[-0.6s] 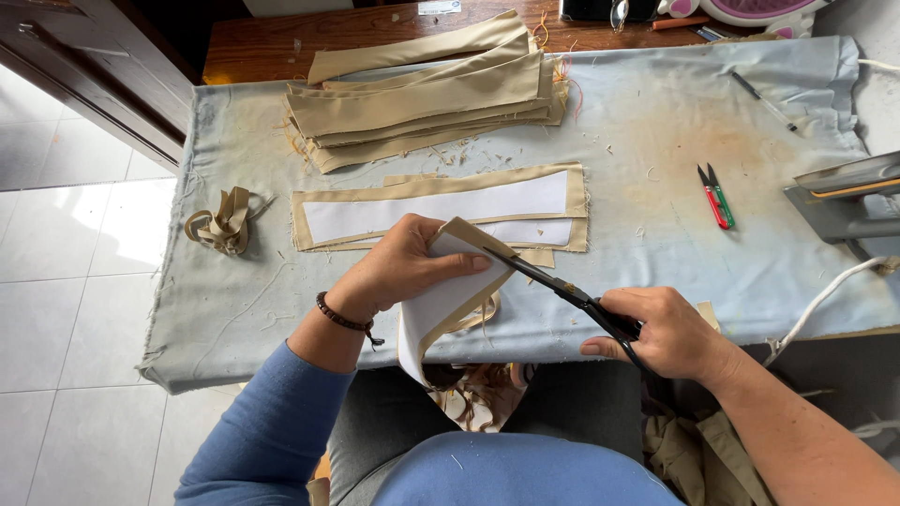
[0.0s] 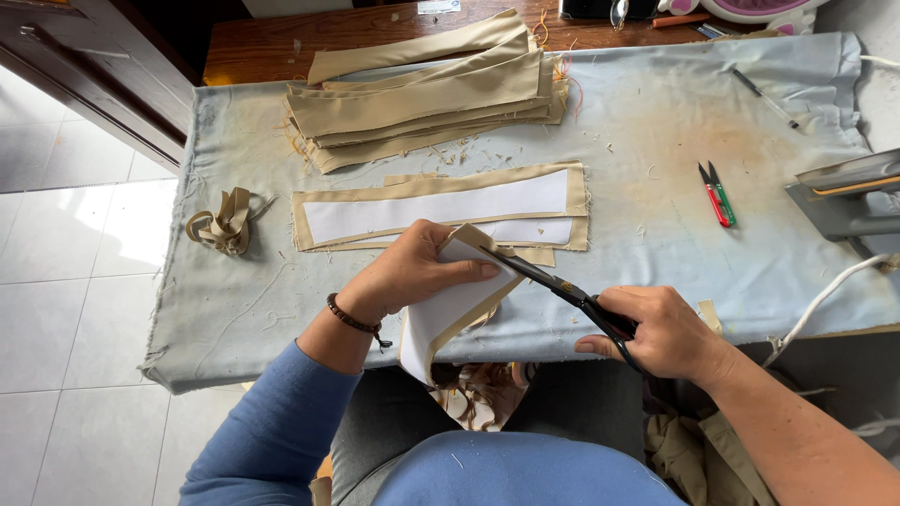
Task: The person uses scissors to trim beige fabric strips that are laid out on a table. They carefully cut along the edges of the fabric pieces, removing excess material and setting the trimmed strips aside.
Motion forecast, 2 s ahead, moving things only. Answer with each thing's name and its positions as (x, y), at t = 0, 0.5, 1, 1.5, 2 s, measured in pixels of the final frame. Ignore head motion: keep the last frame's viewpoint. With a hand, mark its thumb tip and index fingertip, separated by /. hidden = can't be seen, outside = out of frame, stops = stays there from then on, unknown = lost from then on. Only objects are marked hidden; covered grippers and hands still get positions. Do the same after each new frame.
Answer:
large black scissors: (565, 291) (564, 294) (562, 295) (560, 296) (591, 243)
left hand: (501, 273)/(497, 260) (506, 289)/(503, 272) (507, 297)/(501, 282) (502, 300)/(494, 288) (493, 279)/(491, 271)
right hand: (580, 337)/(612, 327) (579, 341)/(613, 329) (576, 342)/(614, 331) (573, 338)/(614, 330) (591, 291)/(627, 296)

